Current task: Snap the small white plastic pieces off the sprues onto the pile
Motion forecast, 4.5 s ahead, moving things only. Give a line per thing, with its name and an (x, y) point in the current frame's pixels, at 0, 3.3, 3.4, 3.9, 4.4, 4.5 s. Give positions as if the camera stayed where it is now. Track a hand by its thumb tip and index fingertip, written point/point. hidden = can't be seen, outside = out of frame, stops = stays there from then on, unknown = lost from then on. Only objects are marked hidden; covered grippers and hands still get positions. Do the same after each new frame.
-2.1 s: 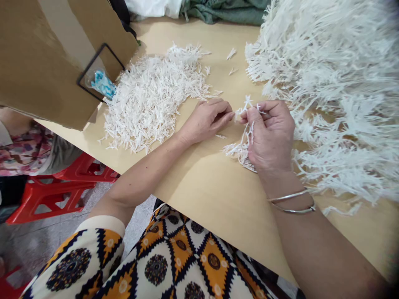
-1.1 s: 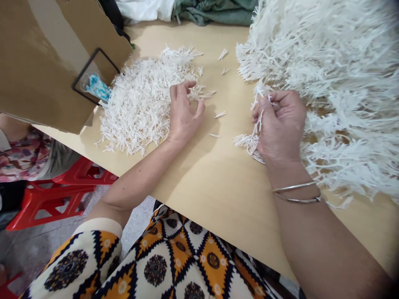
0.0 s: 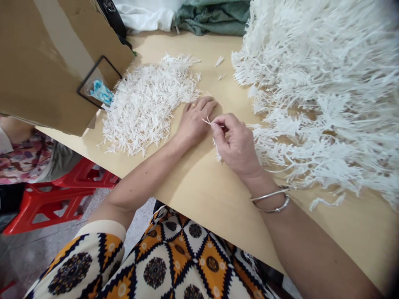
white branching plastic sprue: (229, 140) (223, 133) (223, 132) (231, 135) (224, 141) (221, 143)
left hand: (214, 115)/(220, 106) (227, 108)/(221, 116) (228, 109)/(221, 117) (228, 116)/(223, 115) (209, 109)/(210, 112) (204, 102)/(203, 106)
right hand: (213, 124)/(212, 129) (224, 126)/(236, 101) (220, 125)/(229, 107) (230, 118)/(231, 121) (223, 126)/(231, 137) (222, 125)/(231, 137)

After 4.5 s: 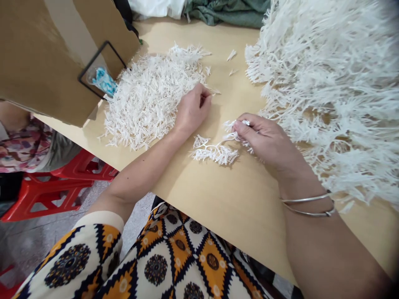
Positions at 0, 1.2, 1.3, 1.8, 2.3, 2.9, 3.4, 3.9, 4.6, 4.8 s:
left hand: (212, 97)/(211, 102) (216, 104)/(215, 110) (207, 96)/(206, 100) (238, 114)/(237, 115) (204, 91)/(202, 97) (241, 117)/(235, 104) (229, 115)/(224, 117) (219, 101)/(219, 96) (241, 122)/(245, 114) (233, 109)/(231, 108)
right hand: (232, 123)/(240, 137) (236, 122)/(244, 135) (237, 120)/(244, 133) (240, 113)/(241, 127) (232, 124)/(243, 137) (232, 124)/(237, 132) (225, 124)/(230, 132) (228, 130)/(231, 137) (230, 125)/(234, 135) (228, 125)/(237, 136)

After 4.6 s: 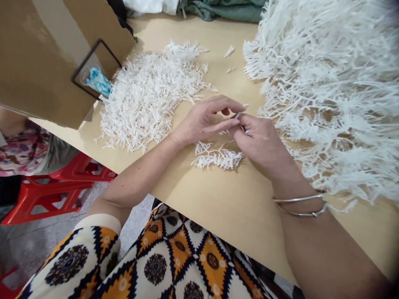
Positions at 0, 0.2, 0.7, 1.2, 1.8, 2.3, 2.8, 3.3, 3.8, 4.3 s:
white branching plastic sprue: (229, 141) (228, 142) (234, 135) (233, 131) (232, 134) (235, 136) (238, 137) (237, 137) (234, 137) (245, 130)
left hand: (239, 121)/(244, 113) (231, 109)/(229, 107) (212, 95)/(213, 92) (233, 108)/(229, 103) (231, 101)/(223, 109) (230, 100)/(225, 107) (240, 110)/(236, 110) (242, 113)/(233, 115) (245, 117)/(227, 126) (216, 96)/(211, 86)
right hand: (229, 125)/(233, 135) (226, 125)/(236, 136) (243, 108)/(240, 114) (240, 111)/(241, 108) (232, 120)/(235, 120) (235, 118)/(240, 117) (242, 116)/(248, 116) (240, 114)/(244, 116) (236, 115)/(240, 118) (254, 109)/(259, 108)

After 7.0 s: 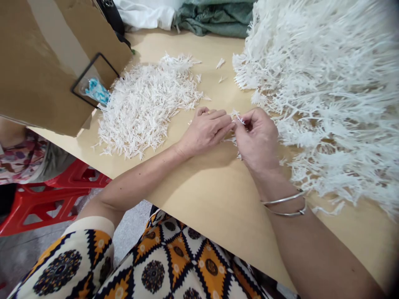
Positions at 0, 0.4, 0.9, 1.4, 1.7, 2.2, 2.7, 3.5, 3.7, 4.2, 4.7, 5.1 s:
white branching plastic sprue: (236, 129) (245, 124) (239, 122) (244, 125) (247, 129) (243, 130) (243, 126) (243, 141) (237, 140) (244, 145) (244, 144) (228, 146)
left hand: (238, 126)/(224, 134) (234, 117)/(228, 129) (190, 89)/(186, 87) (215, 107)/(215, 104) (233, 122)/(231, 117) (241, 156)/(243, 116) (236, 123)/(230, 117) (231, 111)/(222, 117) (237, 118)/(224, 123) (233, 124)/(229, 112) (236, 124)/(223, 129) (239, 131)/(222, 135)
right hand: (232, 117)/(239, 124) (247, 111)/(251, 117) (245, 113)/(247, 118) (251, 107)/(252, 109) (248, 107)/(254, 108) (244, 108)/(253, 112) (243, 110)/(251, 110) (230, 123)/(234, 130) (234, 115)/(242, 131) (226, 124)/(238, 133) (222, 133)/(229, 131) (228, 125)/(231, 125)

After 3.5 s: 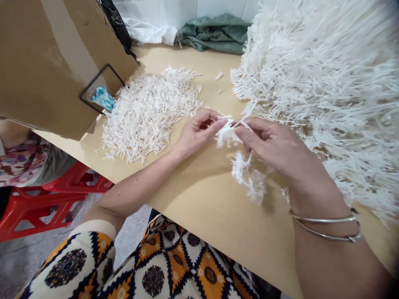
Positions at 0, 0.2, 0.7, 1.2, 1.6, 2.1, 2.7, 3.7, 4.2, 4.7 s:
white branching plastic sprue: (242, 147) (236, 146) (243, 151) (243, 150) (228, 152) (242, 152) (236, 152) stops
left hand: (231, 119)/(222, 125) (236, 126)/(224, 131) (233, 131)/(228, 120) (235, 132)/(223, 136) (238, 139)/(222, 141) (203, 110)/(190, 97) (232, 133)/(230, 129) (237, 139)/(223, 135) (233, 133)/(223, 135) (204, 105)/(196, 103)
right hand: (230, 130)/(234, 137) (233, 124)/(241, 138) (226, 131)/(238, 139) (222, 139)/(228, 138) (228, 132)/(230, 132) (238, 127)/(241, 125) (229, 132)/(228, 131) (228, 130)/(227, 129) (227, 131)/(228, 130) (232, 125)/(234, 124)

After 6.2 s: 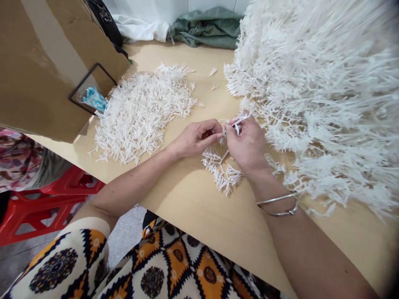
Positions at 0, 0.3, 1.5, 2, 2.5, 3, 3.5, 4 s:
white branching plastic sprue: (226, 152) (233, 148) (233, 145) (231, 145) (227, 146) (227, 149) (225, 153) (237, 149)
left hand: (231, 139)/(220, 141) (209, 111)/(200, 118) (217, 116)/(206, 129) (218, 118)/(214, 113) (217, 120)/(213, 129) (225, 125)/(215, 133) (228, 131)/(217, 138) (201, 107)/(187, 100)
right hand: (227, 123)/(230, 124) (233, 119)/(240, 119) (236, 118)/(244, 116) (234, 115)/(243, 118) (230, 116)/(238, 118) (224, 129)/(224, 122) (224, 127)/(225, 126) (234, 122)/(240, 117)

